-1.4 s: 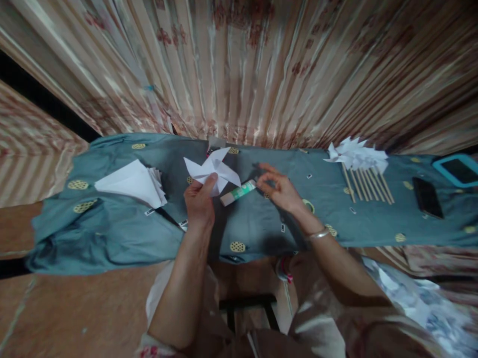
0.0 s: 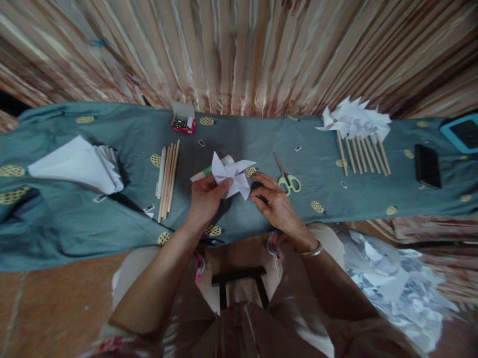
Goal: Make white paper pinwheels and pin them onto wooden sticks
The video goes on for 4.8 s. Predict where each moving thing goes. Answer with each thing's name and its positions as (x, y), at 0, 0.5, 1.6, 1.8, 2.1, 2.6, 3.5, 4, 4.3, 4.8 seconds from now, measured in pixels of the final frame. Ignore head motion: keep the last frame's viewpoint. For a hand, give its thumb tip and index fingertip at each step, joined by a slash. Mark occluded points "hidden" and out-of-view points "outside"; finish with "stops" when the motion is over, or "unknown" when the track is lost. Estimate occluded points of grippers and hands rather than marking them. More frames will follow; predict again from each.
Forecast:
white paper pinwheel: (232, 175) (241, 179) (251, 191) (251, 191) (251, 191) (252, 192) (252, 193) (251, 190) stops
left hand: (235, 179)/(232, 176) (242, 183)/(240, 183) (256, 197)/(254, 193) (257, 197)/(254, 194) (260, 197)/(252, 195) (259, 198)/(254, 195) (259, 199)/(254, 195) (259, 197)/(253, 192) stops
right hand: (253, 197)/(249, 200) (260, 196)/(261, 197) (256, 198)/(256, 198) (256, 198)/(257, 198) (256, 199)/(256, 199) (257, 201)/(258, 200) (256, 199)/(257, 200) (255, 196)/(256, 195) (253, 194)/(265, 163) (254, 192)/(266, 171)

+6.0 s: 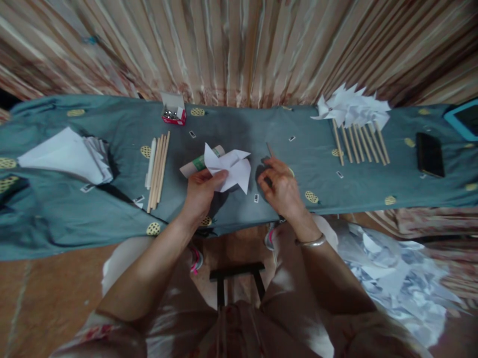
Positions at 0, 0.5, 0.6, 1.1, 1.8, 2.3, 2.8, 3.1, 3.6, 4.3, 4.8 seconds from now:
white paper pinwheel: (228, 169) (233, 173) (233, 173) (232, 174) (231, 174) (230, 174) (229, 173) (230, 173) (230, 173) (235, 177) (240, 179)
small metal thumbtack: (246, 179) (251, 176) (251, 177) (244, 173) (234, 176) hidden hidden hidden hidden hidden hidden
left hand: (231, 171)/(227, 167) (237, 175)/(234, 172) (238, 176)/(235, 173) (239, 176)/(236, 173) (237, 177)/(236, 173) (237, 176)/(235, 173) (237, 177)/(235, 173) (237, 177)/(235, 173) (237, 176)/(235, 173) (239, 179)/(235, 178) (242, 183)/(241, 182)
right hand: (262, 178)/(258, 181) (253, 178)/(251, 173) (254, 178)/(248, 175) (252, 182)/(240, 177) (249, 183)/(235, 175) (245, 186)/(230, 175) (247, 184)/(231, 176) (248, 185)/(231, 177) (247, 184)/(230, 176) (250, 176)/(249, 163) (241, 181)/(253, 156)

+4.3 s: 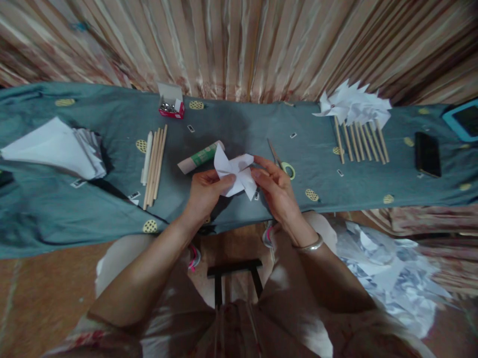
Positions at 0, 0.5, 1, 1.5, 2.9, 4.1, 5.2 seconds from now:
white paper pinwheel: (235, 173) (241, 176) (240, 175) (240, 175) (222, 160) (228, 163) (239, 175)
small metal thumbtack: hidden hidden hidden hidden hidden (242, 190) (245, 181)
left hand: (240, 176)/(235, 175) (242, 180)/(241, 179) (241, 180)/(242, 176) (241, 178)/(241, 174) (223, 163)/(221, 159) (229, 166)/(228, 163) (248, 180)/(243, 178)
right hand: (252, 173)/(250, 159) (241, 178)/(253, 152) (238, 177)/(258, 149) (238, 177)/(253, 152) (237, 194)/(233, 198) (244, 190)/(240, 195) (246, 184)/(247, 183)

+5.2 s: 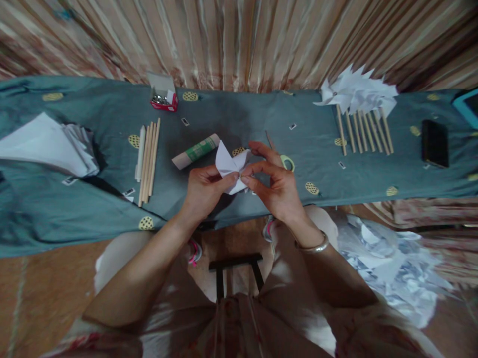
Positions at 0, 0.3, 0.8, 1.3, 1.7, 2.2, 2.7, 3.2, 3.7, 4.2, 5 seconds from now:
left hand: (243, 174)/(239, 173) (242, 174)/(239, 172) (241, 174)/(239, 172) (242, 174)/(238, 171) (240, 171)/(236, 168) (242, 170)/(236, 168) (242, 171)/(236, 168) (242, 170)/(237, 167) (242, 166)/(237, 165) stops
right hand: (241, 178)/(242, 177) (240, 179)/(242, 179) (240, 179)/(242, 179) (238, 177)/(240, 176) (235, 172)/(236, 172) (237, 171)/(239, 168) (238, 171)/(246, 147) (239, 168)/(247, 149) (240, 166)/(249, 145) (241, 166)/(249, 146) (241, 167)/(249, 149)

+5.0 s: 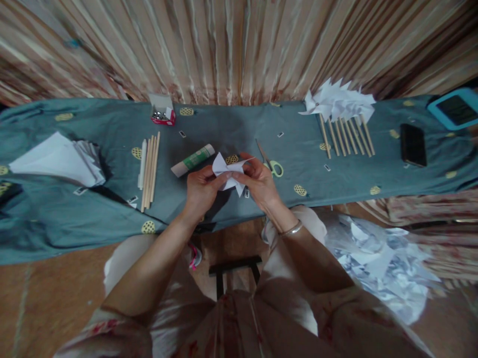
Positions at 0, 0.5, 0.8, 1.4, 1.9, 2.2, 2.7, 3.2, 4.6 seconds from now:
white paper pinwheel: (230, 173) (230, 173) (230, 172) (232, 173) (230, 172) (229, 174) (226, 172) (226, 172) (241, 160)
small metal thumbtack: hidden hidden hidden (231, 175) (230, 174) (229, 176) (228, 174) (229, 174) (244, 160)
left hand: (234, 171)/(231, 172) (235, 172)/(230, 174) (234, 172)/(230, 171) (236, 174)/(231, 170) (231, 173)/(228, 170) (232, 175)/(227, 171) (231, 174)/(226, 169) (230, 173)/(224, 169) (155, 172)/(158, 168)
right hand: (232, 174)/(240, 157) (231, 174)/(238, 158) (231, 173)/(238, 158) (231, 174)/(238, 160) (228, 177)/(234, 164) (228, 181)/(234, 164) (228, 176)/(234, 160) (228, 174)/(234, 160) (247, 163)/(250, 148)

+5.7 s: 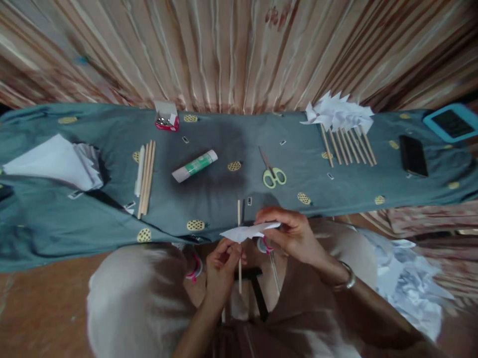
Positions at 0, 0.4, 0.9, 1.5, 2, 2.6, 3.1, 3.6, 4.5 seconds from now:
white paper pinwheel: (246, 232) (240, 226) (235, 222) (233, 221) (233, 219) (236, 213) (235, 211) stops
wooden stick: (240, 247) (243, 243) (245, 247) (244, 246) (243, 243) (244, 247) (243, 253) (246, 255) (245, 258)
left hand: (244, 245)/(242, 248) (245, 239)/(246, 240) (244, 243)/(251, 251) (244, 243)/(251, 245) (244, 243)/(248, 238) stops
right hand: (258, 229)/(256, 229) (252, 222)/(245, 221) (247, 216)/(239, 215) (247, 215)/(238, 213) (246, 211)/(235, 213) (240, 210)/(237, 209) (238, 210)/(236, 206) (238, 210)/(237, 204) (234, 213)/(236, 204)

